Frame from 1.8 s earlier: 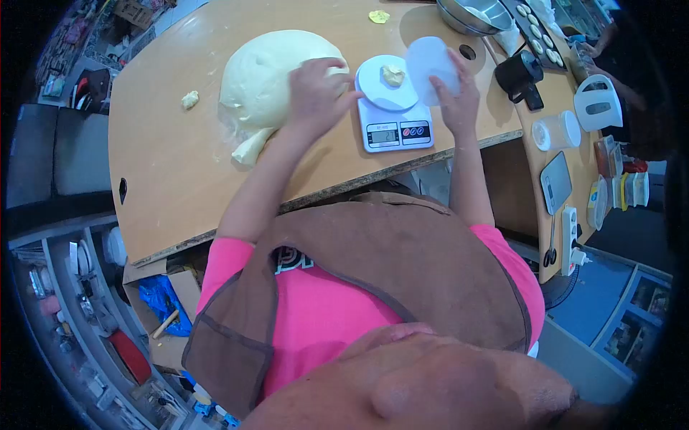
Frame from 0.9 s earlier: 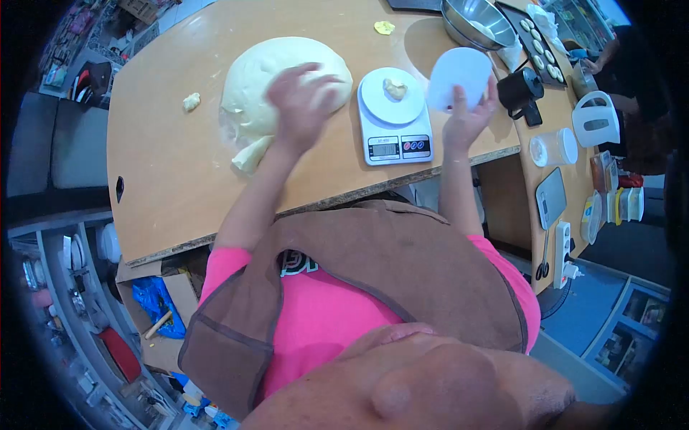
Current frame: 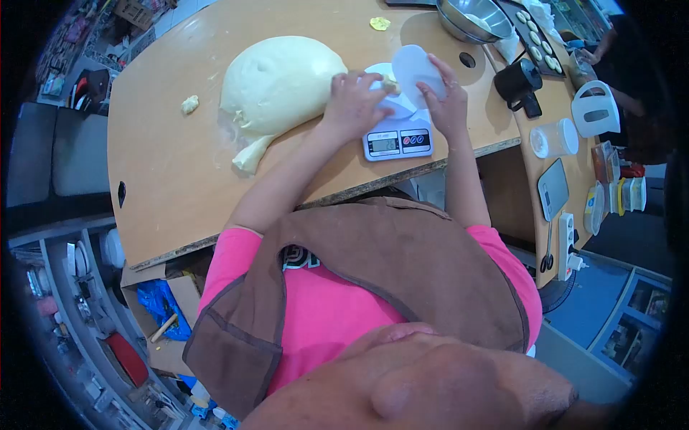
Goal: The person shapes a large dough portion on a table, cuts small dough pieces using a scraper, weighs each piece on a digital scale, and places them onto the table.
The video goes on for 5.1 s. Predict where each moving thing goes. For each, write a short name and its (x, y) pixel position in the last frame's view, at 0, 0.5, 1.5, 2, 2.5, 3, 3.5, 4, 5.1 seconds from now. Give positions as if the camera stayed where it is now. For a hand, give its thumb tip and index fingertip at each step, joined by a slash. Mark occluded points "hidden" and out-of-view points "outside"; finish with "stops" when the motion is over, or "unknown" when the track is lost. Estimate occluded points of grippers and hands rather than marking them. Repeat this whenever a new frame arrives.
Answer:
white plastic dough scraper: (417, 75) (381, 71) (431, 88) (430, 86) (363, 70) (224, 153) (297, 163) (443, 90) (471, 86)
small dough piece: (391, 85) (391, 85) (391, 85) (375, 58) (178, 141) stops
small dough piece: hidden hidden hidden hidden hidden hidden (250, 165) (389, 86) (390, 88)
left hand: (390, 110)/(388, 87) (394, 132)/(386, 96) (302, 82)/(285, 61) (374, 53)/(369, 36) (194, 146)/(172, 140) (249, 169)/(235, 157) (254, 174)/(245, 151) (397, 92)/(388, 73) (369, 116)/(372, 97)
right hand: (420, 80)/(432, 53) (395, 78)/(382, 49) (434, 88)/(450, 63) (434, 88)/(449, 62) (367, 75)/(381, 35) (245, 161)/(220, 131) (310, 166)/(293, 130) (444, 94)/(466, 71) (457, 90)/(488, 74)

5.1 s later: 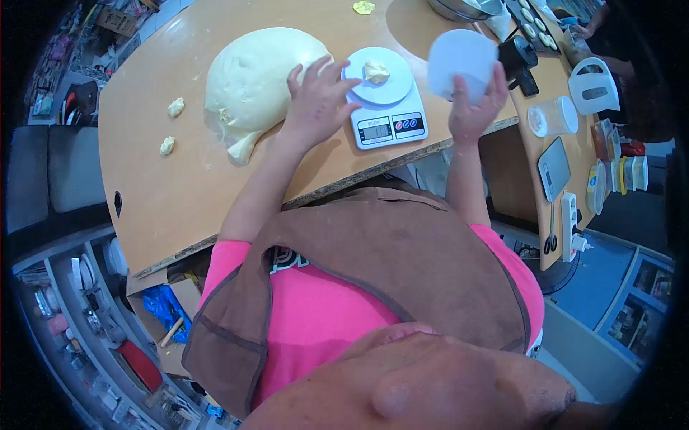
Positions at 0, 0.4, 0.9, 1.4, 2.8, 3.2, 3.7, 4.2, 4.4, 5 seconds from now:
white plastic dough scraper: (462, 66) (467, 61) (397, 65) (361, 61) (406, 59) (380, 67) (400, 64) (454, 61) (428, 61) (412, 64)
left hand: (356, 103)/(358, 83) (343, 88)/(340, 72) (380, 121)/(377, 80) (382, 124)/(371, 81) (383, 127)/(386, 86) (384, 130)/(375, 82) (381, 133)/(372, 87) (257, 136)/(223, 123) (257, 144)/(231, 126) (386, 83)/(383, 56)
right hand: (447, 70)/(480, 51) (461, 70)/(499, 58) (405, 71)/(412, 41) (376, 64)/(357, 37) (412, 66)/(418, 35) (391, 70)/(385, 39) (400, 77)/(415, 52) (449, 66)/(480, 53) (431, 66)/(456, 45) (417, 66)/(426, 37)

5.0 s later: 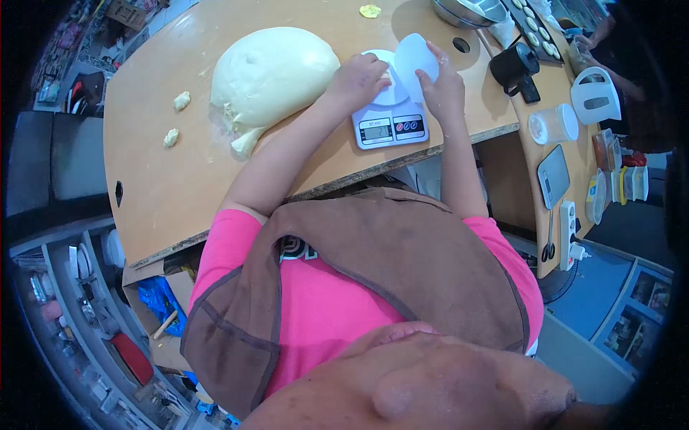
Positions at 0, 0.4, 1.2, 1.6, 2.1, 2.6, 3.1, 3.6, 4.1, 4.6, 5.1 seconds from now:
white plastic dough scraper: (415, 67) (414, 66) (250, 129) (226, 140) (439, 60) (456, 73) (428, 60) (396, 60) (377, 65) (459, 58) (427, 63)
small dough piece: (384, 75) (285, 83) (160, 121) stops
small dough piece: hidden hidden (243, 145) (239, 155) (355, 85) (383, 72) (383, 72) (380, 75) (378, 78) (388, 80) (388, 80)
left hand: (388, 84)/(387, 58) (221, 66)/(215, 53) (255, 153)/(233, 135) (242, 160)/(232, 148) (349, 84)/(350, 63) (314, 83)/(304, 53) (272, 102)/(260, 79) (391, 124)/(389, 81) (390, 131)/(379, 79) (238, 111)/(226, 95) (246, 122)/(224, 107)
right hand: (419, 69)/(429, 41) (417, 69)/(426, 41) (264, 133)/(248, 107) (242, 138)/(221, 117) (435, 62)/(465, 40) (453, 76)/(479, 58) (433, 68)/(446, 46) (410, 66)/(409, 37) (395, 76)/(388, 50) (462, 62)/(487, 52) (436, 70)/(452, 48)

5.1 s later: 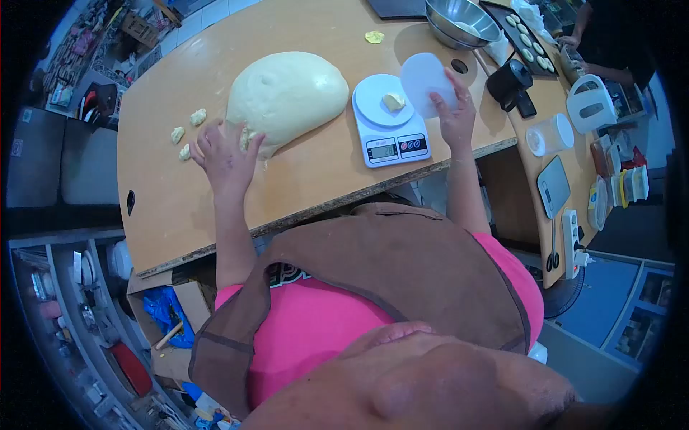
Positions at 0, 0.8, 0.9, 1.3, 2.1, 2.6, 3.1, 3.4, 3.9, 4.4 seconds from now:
white plastic dough scraper: (426, 84) (376, 93) (392, 89) (465, 79) (404, 87) (382, 87) (459, 69) (441, 76) (429, 88) (420, 92)
small dough piece: (393, 101) (393, 101) (393, 101) (393, 101) (393, 101) (382, 105) (392, 100) (392, 100) (392, 100) (331, 69)
left hand: (262, 138)/(242, 123) (402, 151)/(389, 106) (397, 153)/(389, 106) (261, 145)/(234, 135) (376, 140)/(378, 103) (389, 143)/(383, 104) (267, 131)/(247, 115) (266, 141)/(246, 132) (351, 108)/(338, 82) (335, 71)/(320, 49)
right hand: (435, 90)/(448, 68) (396, 96)/(380, 75) (401, 97)/(402, 73) (465, 83)/(490, 73) (412, 92)/(415, 65) (392, 92)/(381, 66) (459, 74)/(485, 64) (443, 82)/(465, 66) (433, 90)/(450, 68) (426, 93)/(434, 67)

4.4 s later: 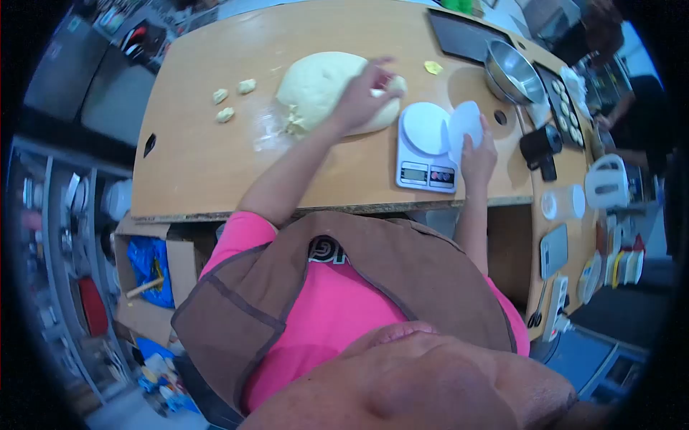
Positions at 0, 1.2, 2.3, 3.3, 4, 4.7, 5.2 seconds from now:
white plastic dough scraper: (464, 131) (276, 111) (262, 132) (494, 143) (485, 135) (486, 139) (439, 114)
small dough piece: (395, 85) (251, 69) stops
small dough piece: hidden hidden (264, 149) (436, 127) (434, 122) stops
left hand: (400, 88)/(392, 63) (304, 142)/(284, 130) (273, 154)/(258, 137) (438, 124)/(442, 113) (308, 117)/(299, 94) (420, 131)/(420, 113) (425, 125)/(422, 118)
right hand: (469, 133)/(483, 113) (287, 109)/(265, 90) (271, 130)/(262, 102) (495, 140)/(521, 131) (487, 135)/(514, 127) (488, 141)/(510, 127) (449, 117)/(448, 91)

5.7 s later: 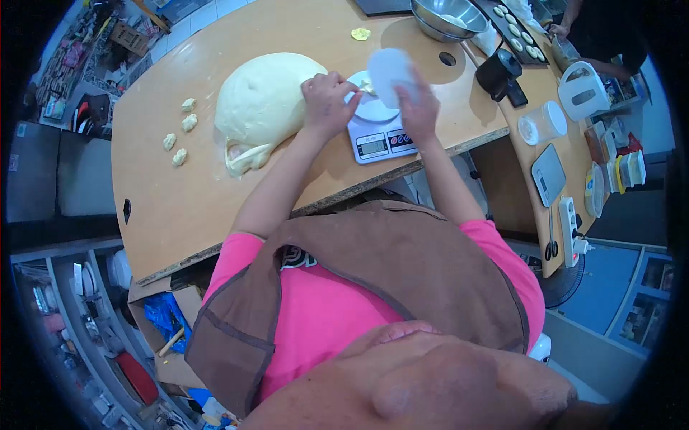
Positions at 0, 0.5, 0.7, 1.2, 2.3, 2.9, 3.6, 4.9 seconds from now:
white plastic dough scraper: (391, 77) (450, 76) (429, 81) (413, 91) (275, 137) (209, 153) (426, 82) (414, 94)
small dough piece: (368, 87) (372, 88) (372, 88) (378, 89) (170, 117) stops
small dough piece: hidden hidden hidden hidden hidden (225, 169) (360, 92) (372, 95)
left hand: (359, 94)/(353, 89) (256, 133)/(238, 143) (271, 135)/(240, 136) (384, 96)/(374, 72) (226, 139)/(213, 127) (238, 170)/(220, 165) (367, 96)/(370, 82) (362, 118)/(365, 81)
right hand: (389, 87)/(394, 63) (454, 78)/(478, 68) (434, 85)/(451, 65) (418, 90)/(426, 64) (284, 135)/(275, 106) (222, 148)/(202, 132) (430, 82)/(450, 61) (419, 90)/(432, 65)

